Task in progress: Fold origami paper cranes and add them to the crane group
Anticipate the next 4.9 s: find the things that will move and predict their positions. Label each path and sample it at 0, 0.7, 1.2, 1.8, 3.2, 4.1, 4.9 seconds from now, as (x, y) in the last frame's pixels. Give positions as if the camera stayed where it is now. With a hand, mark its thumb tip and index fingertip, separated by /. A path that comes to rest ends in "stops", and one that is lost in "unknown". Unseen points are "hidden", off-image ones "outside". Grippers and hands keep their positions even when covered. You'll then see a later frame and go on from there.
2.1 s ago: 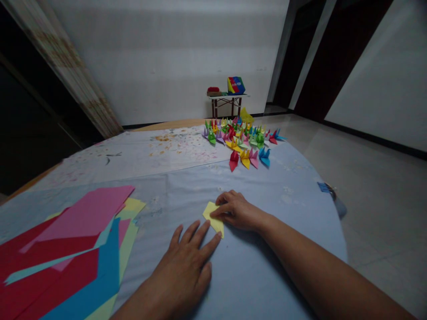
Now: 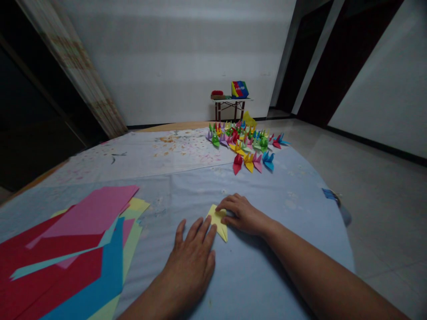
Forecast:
pale yellow folded origami paper: (219, 221) (218, 222) (219, 223) (218, 223) (214, 224) (214, 234) (215, 226)
left hand: (214, 252)/(219, 228) (213, 253)/(218, 229) (215, 254)/(218, 229) (212, 256)/(224, 238) (213, 218)/(214, 219) (212, 219)/(211, 219) (213, 219)/(211, 211)

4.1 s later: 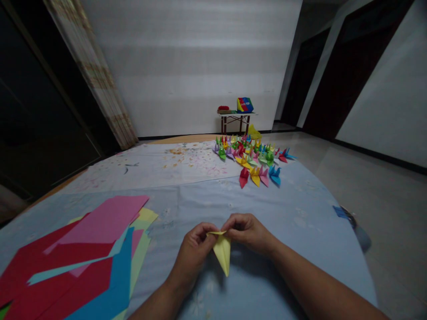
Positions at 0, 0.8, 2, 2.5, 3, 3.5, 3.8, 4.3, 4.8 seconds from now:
pale yellow folded origami paper: (222, 249) (223, 240) (220, 246) (223, 244) (224, 244) (220, 240) (220, 240) (221, 240) (221, 236)
left hand: (221, 233)/(219, 232) (222, 232)/(219, 225) (219, 231)/(218, 238) (220, 231)/(222, 233) (217, 228)/(221, 232) (216, 229)/(215, 216) (213, 223)/(219, 220) (226, 237)/(221, 222) (217, 234)/(219, 220)
right hand: (224, 233)/(223, 234) (225, 229)/(226, 231) (221, 232)/(224, 232) (225, 227)/(226, 232) (228, 225)/(228, 230) (226, 224)/(220, 219) (225, 233)/(220, 222) (224, 223)/(225, 231) (226, 217)/(227, 225)

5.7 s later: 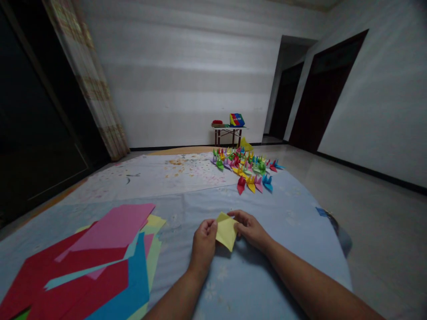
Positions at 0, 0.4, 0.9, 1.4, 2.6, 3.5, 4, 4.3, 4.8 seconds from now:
pale yellow folded origami paper: (226, 231) (224, 233) (221, 233) (220, 237) (222, 231) (227, 225) (227, 224) (227, 225) (227, 230)
left hand: (221, 221)/(220, 223) (219, 222)/(218, 223) (221, 221)/(218, 220) (220, 223)/(218, 223) (218, 221)/(214, 215) (227, 226)/(224, 218) (234, 233)/(223, 219) (234, 235)/(223, 223) (224, 232)/(218, 216)
right hand: (231, 224)/(228, 217) (231, 229)/(229, 229) (231, 230)/(222, 229) (230, 230)/(222, 231) (230, 235)/(229, 233) (234, 226)/(234, 227) (236, 224)/(233, 224) stops

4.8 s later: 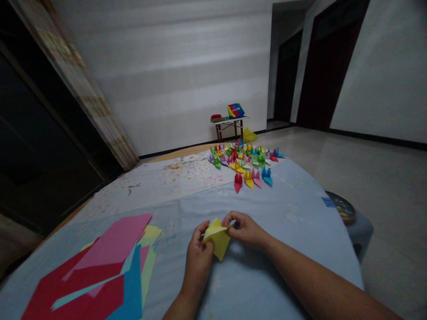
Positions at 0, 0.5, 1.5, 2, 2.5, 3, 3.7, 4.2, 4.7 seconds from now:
pale yellow folded origami paper: (218, 237) (223, 240) (223, 240) (219, 233) (211, 231) (212, 235) stops
left hand: (214, 240)/(209, 222) (217, 234)/(214, 229) (225, 237)/(227, 231) (219, 225)/(219, 225) (213, 223)/(213, 221) (216, 224)/(214, 223) (213, 221)/(214, 227) (215, 222)/(217, 226) (208, 217)/(212, 226)
right hand: (227, 231)/(225, 228) (223, 226)/(223, 228) (222, 230)/(226, 235) (223, 221)/(223, 218) (216, 217)/(216, 220) (218, 220)/(217, 221) (216, 224)/(217, 226) (216, 223)/(220, 224) (216, 231)/(217, 224)

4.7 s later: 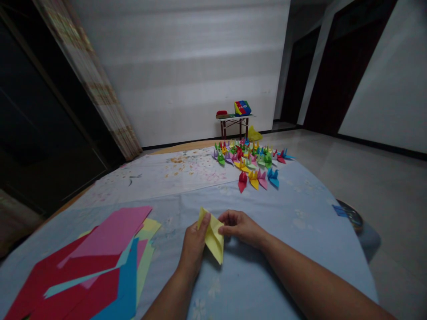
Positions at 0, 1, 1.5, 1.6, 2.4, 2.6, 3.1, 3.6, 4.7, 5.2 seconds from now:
pale yellow folded origami paper: (213, 236) (214, 237) (215, 238) (215, 238) (215, 240) (215, 240) (215, 242) (215, 243) (221, 225) (223, 229)
left hand: (210, 216)/(213, 225) (212, 217)/(216, 226) (215, 217)/(216, 228) (214, 217)/(216, 228) (211, 217)/(214, 217) (211, 216)/(213, 217) (209, 215)/(211, 218) (217, 221)/(215, 222) (229, 230)/(223, 220) (231, 233)/(224, 222)
right hand: (219, 232)/(219, 224) (219, 225)/(221, 228) (217, 227)/(222, 230) (219, 227)/(223, 230) (218, 230)/(223, 231) (218, 231)/(223, 232) (218, 234)/(223, 235) (219, 233)/(223, 234) (224, 214)/(228, 219) (224, 214)/(226, 219)

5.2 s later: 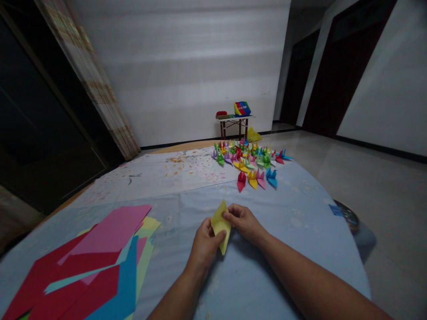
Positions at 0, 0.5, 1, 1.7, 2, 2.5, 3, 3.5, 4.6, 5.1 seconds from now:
pale yellow folded origami paper: (222, 227) (224, 223) (224, 227) (222, 237) stops
left hand: (230, 231)/(223, 221) (220, 218)/(225, 218) (222, 221)/(225, 226) (218, 234)/(216, 226) (220, 237)/(221, 239) (224, 251)/(224, 240) stops
right hand: (223, 213)/(225, 217) (224, 212)/(226, 216) (221, 215)/(226, 218) (224, 226)/(229, 229) (224, 228)/(228, 227) (223, 226)/(228, 225) (224, 223)/(227, 223) (224, 216)/(229, 219) (225, 230)/(217, 225) (226, 224)/(219, 219)

